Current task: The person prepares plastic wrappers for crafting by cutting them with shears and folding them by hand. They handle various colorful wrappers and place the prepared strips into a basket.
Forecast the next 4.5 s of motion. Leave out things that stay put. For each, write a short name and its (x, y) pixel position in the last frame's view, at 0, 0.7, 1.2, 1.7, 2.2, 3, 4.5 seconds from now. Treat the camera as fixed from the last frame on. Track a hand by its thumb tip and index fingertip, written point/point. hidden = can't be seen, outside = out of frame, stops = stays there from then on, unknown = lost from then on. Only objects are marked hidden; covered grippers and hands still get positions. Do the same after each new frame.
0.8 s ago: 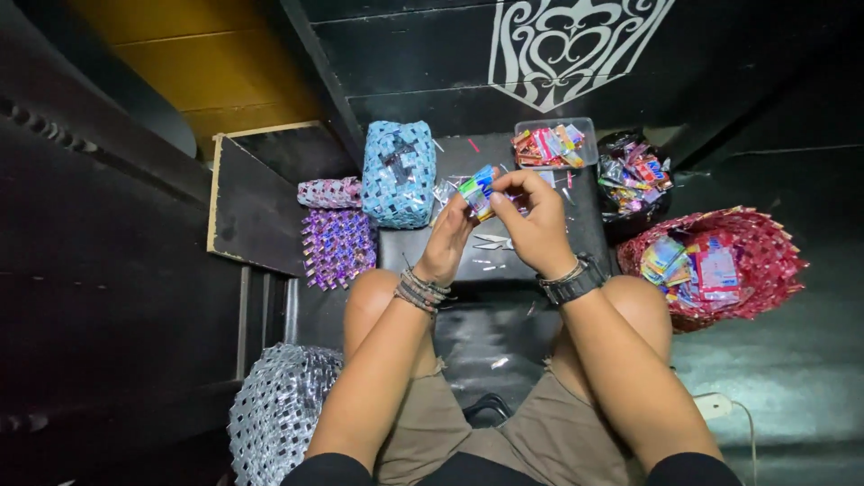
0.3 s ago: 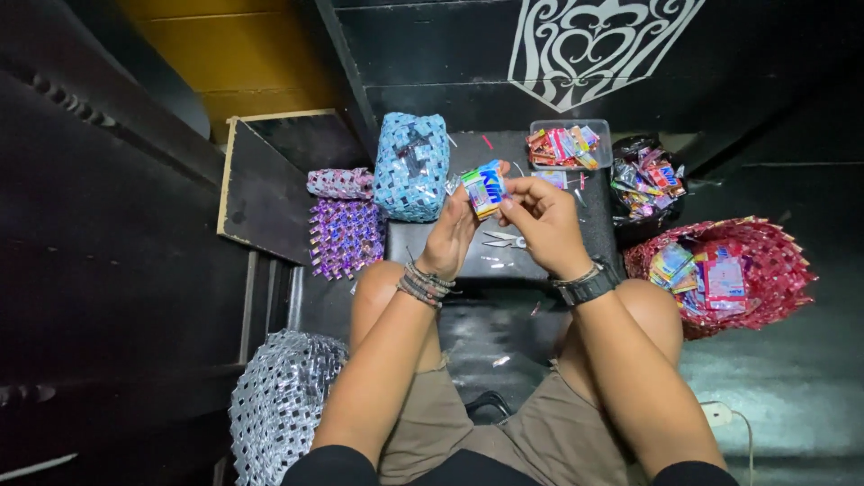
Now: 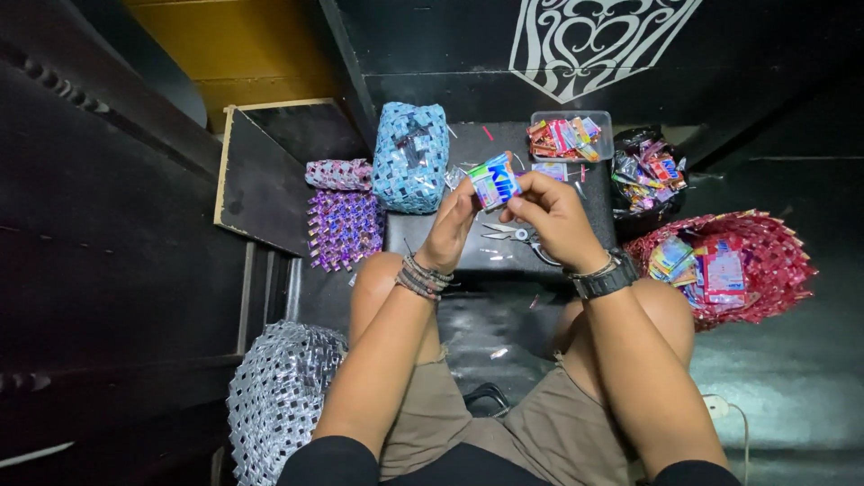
blue and white plastic wrapper: (494, 182) (527, 192) (514, 174) (521, 194) (468, 178) (492, 186) (506, 209)
black and gray shears: (524, 236) (524, 236) (524, 236) (524, 236) (524, 236) (522, 233) (567, 224)
left hand: (467, 188)/(505, 162) (513, 208)/(508, 202) (513, 197)/(512, 186) (515, 204)/(530, 191) (477, 170)/(489, 178) (503, 180)/(504, 191) (517, 211)/(518, 220)
right hand: (508, 200)/(504, 199) (548, 182)/(548, 168) (526, 192)/(523, 200) (528, 210)/(524, 217) (550, 186)/(533, 187) (542, 244)/(533, 225) (575, 261)/(564, 215)

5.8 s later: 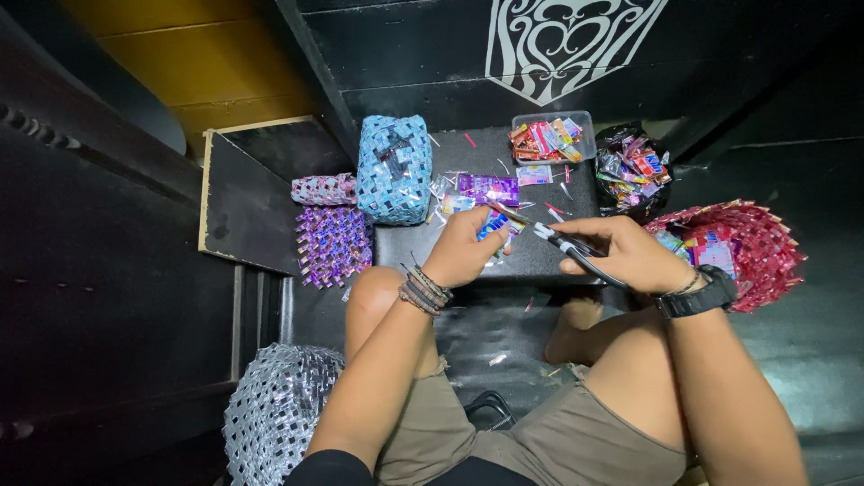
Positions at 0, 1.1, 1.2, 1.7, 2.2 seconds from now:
blue and white plastic wrapper: (497, 227) (475, 210) (459, 202) (411, 188) (418, 190)
black and gray shears: (549, 235) (549, 208) (532, 213) (517, 232) (508, 241)
left hand: (504, 227)/(503, 239) (486, 211)/(488, 216) (466, 210)/(468, 205) (435, 215)/(422, 182) (426, 214)/(424, 172)
right hand: (560, 267)/(549, 230) (544, 239)/(554, 203) (533, 239)/(541, 207) (535, 250)/(533, 222) (486, 229)/(498, 207)

